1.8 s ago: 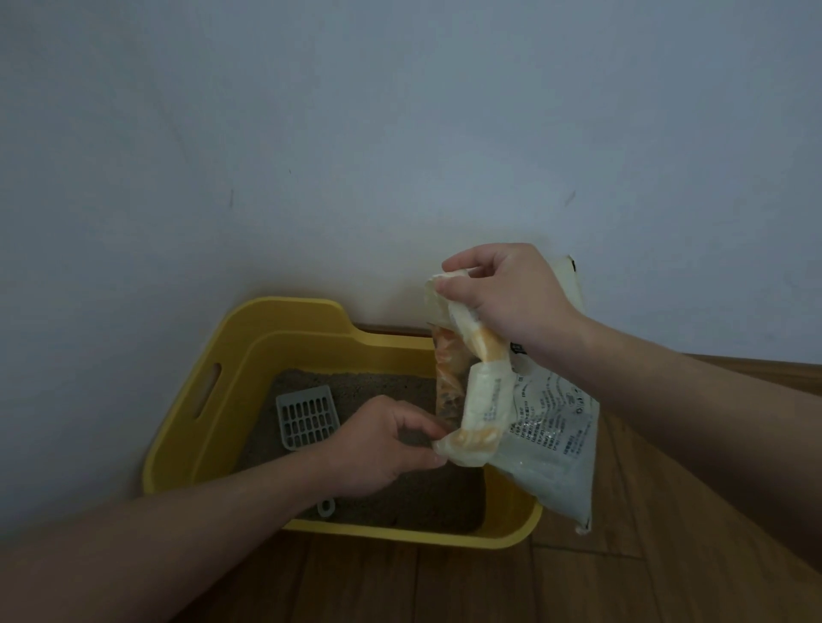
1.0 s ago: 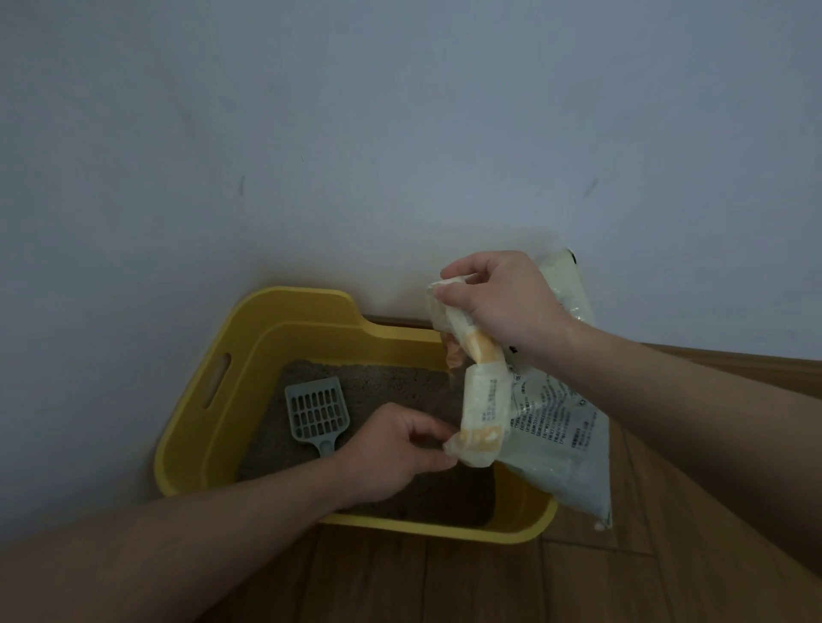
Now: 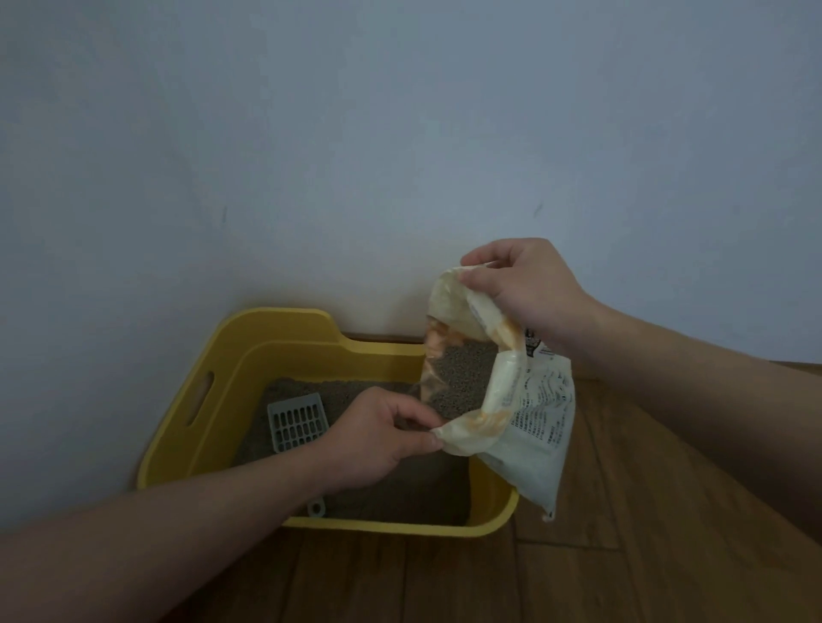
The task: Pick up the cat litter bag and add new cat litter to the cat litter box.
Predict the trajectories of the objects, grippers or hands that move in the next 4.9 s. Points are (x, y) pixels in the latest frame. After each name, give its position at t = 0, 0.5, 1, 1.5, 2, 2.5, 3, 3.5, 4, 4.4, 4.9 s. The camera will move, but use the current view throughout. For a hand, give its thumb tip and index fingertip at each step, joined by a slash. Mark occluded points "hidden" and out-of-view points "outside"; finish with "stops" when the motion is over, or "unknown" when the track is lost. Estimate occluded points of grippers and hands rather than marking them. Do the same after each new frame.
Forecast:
cat litter bag: (501, 385) (524, 380) (574, 381) (633, 393) (621, 413) (591, 431) (585, 430) (592, 429) (574, 436) stops
left hand: (440, 440)/(449, 434) (473, 430)/(484, 427) (523, 412)/(537, 414) (594, 394)/(605, 391) (592, 422)/(598, 423) (577, 442)/(581, 446) (574, 442)/(579, 434) (592, 434)/(587, 409) (571, 367)/(560, 362) (477, 381)/(468, 350) (373, 458)/(371, 421)
right hand: (459, 271)/(460, 264) (523, 261)/(515, 253) (616, 263)/(595, 247) (697, 295)/(674, 265) (676, 349)/(658, 321) (636, 377)/(619, 355) (621, 386)/(612, 360) (637, 374)/(633, 349) (628, 331)/(623, 302) (523, 358)/(523, 332) (428, 443)/(430, 400)

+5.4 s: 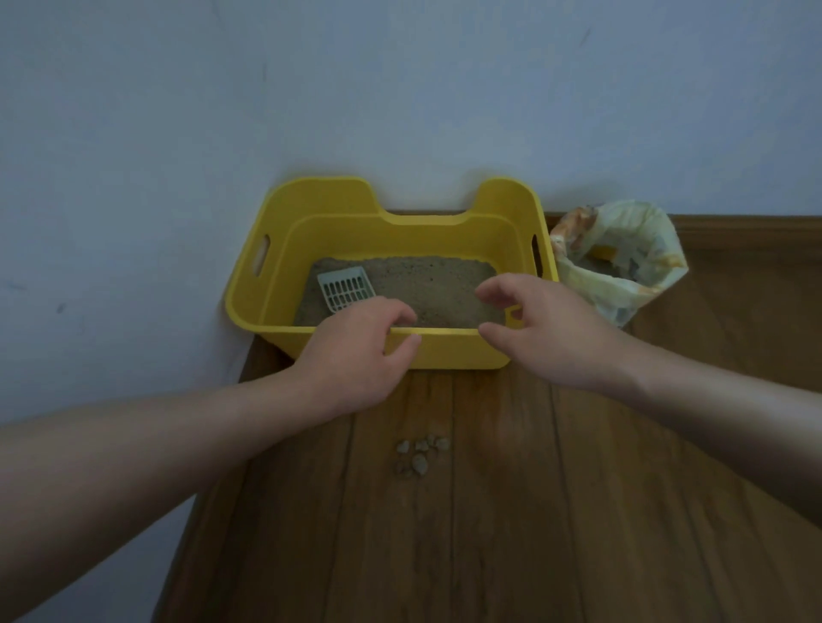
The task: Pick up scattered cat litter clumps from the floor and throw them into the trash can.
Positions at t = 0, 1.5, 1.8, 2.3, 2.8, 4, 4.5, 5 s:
handful of litter clumps: (414, 456) (422, 450) (425, 447) (405, 439) (400, 447) (419, 467) (390, 445) (368, 457)
handful of litter clumps: (438, 443) (441, 440) (446, 438) (443, 435) (425, 442) (455, 444) (438, 451) (403, 465)
left hand: (419, 330)/(414, 310) (431, 446)/(434, 430) (437, 441)/(434, 435) (413, 440)/(414, 426) (403, 451)/(410, 431) (422, 473)/(432, 462) (398, 450)/(402, 436) (375, 463)/(379, 446)
right hand: (476, 318)/(472, 283) (441, 449)/(440, 432) (441, 447)/(445, 439) (436, 439)/(427, 428) (419, 448)/(405, 437) (444, 445)/(442, 442) (426, 450)/(425, 447) (393, 466)/(392, 462)

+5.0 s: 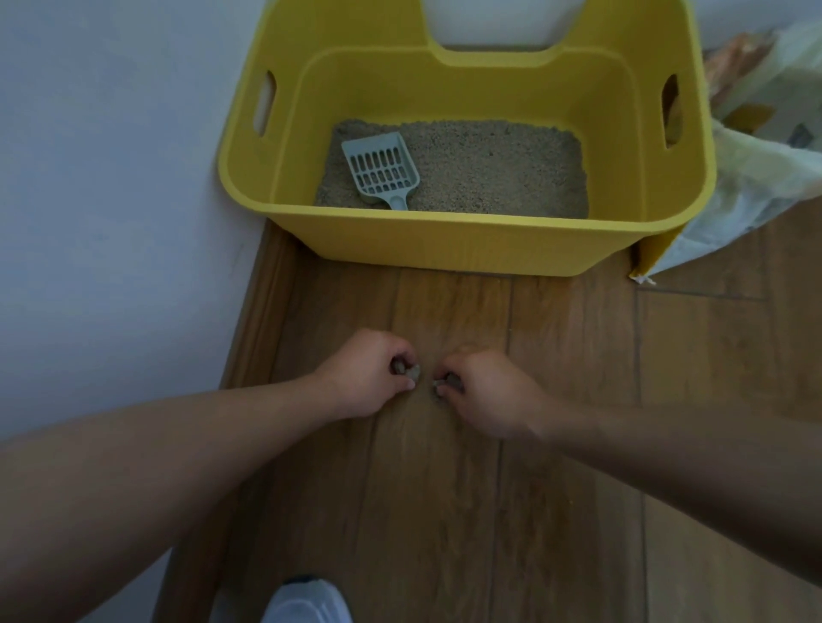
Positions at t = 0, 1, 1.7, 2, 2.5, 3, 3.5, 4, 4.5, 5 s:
handful of litter clumps: (406, 370) (403, 368) (493, 336) (545, 316) (599, 225) hidden hidden hidden hidden hidden
handful of litter clumps: (448, 383) (457, 376) (576, 339) (638, 322) (706, 237) hidden hidden hidden hidden hidden
left hand: (415, 378)/(419, 359) (414, 376)/(417, 358) (508, 355)/(517, 335) (559, 338)/(570, 315) (609, 248)/(624, 223) unknown
right hand: (437, 384)/(435, 377) (444, 383)/(440, 370) (555, 351)/(555, 331) (611, 332)/(610, 308) (676, 248)/(676, 226) unknown

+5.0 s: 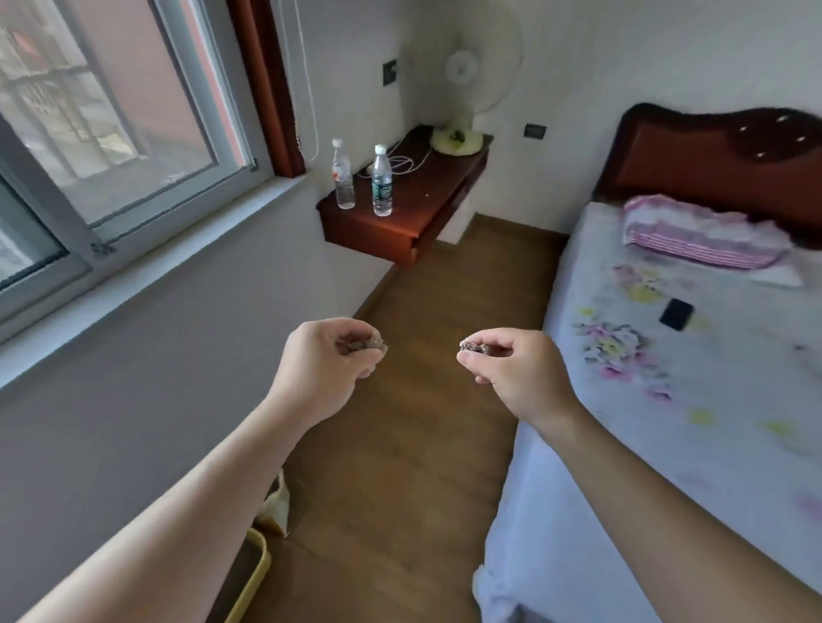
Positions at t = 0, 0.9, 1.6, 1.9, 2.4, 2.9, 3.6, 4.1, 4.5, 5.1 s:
handful of litter clumps: (366, 344) outside hidden hidden hidden outside outside outside outside outside
handful of litter clumps: (478, 347) outside hidden hidden hidden hidden outside outside outside outside
left hand: (376, 347)/(382, 339) outside unknown
right hand: (463, 354)/(461, 350) outside unknown

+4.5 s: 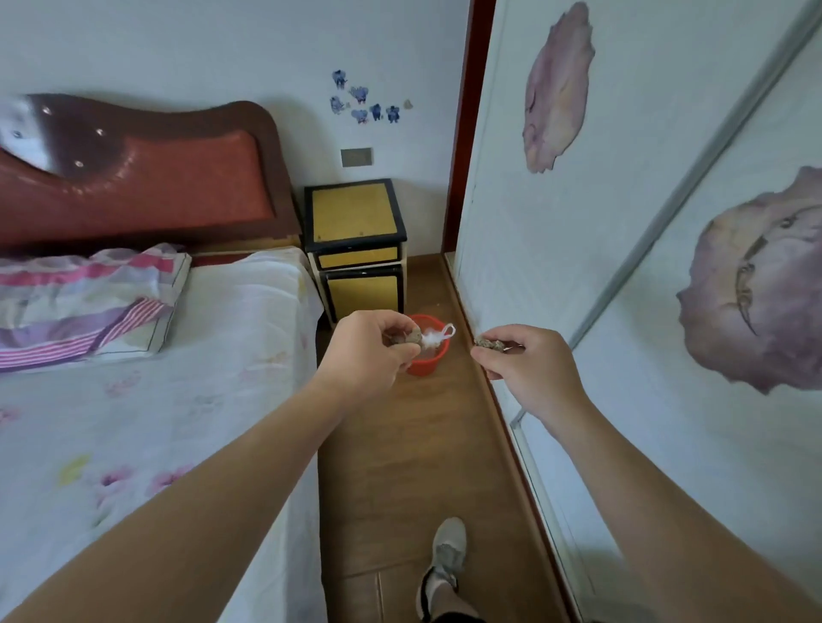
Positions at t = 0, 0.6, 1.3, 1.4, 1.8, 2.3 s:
handful of litter clumps: (406, 339) (391, 207) (407, 248) (412, 263) (421, 317) hidden
handful of litter clumps: (493, 344) (441, 212) (441, 255) (440, 270) (436, 318) hidden
left hand: (416, 346)/(422, 337) (398, 211)/(402, 205) (412, 251)/(415, 247) (415, 266)/(418, 262) (422, 317)/(424, 315) (424, 336)/(425, 324)
right hand: (473, 349)/(476, 340) (431, 214)/(431, 211) (433, 256)/(433, 256) (432, 270)/(433, 271) (431, 319)/(431, 318) (434, 330)/(435, 324)

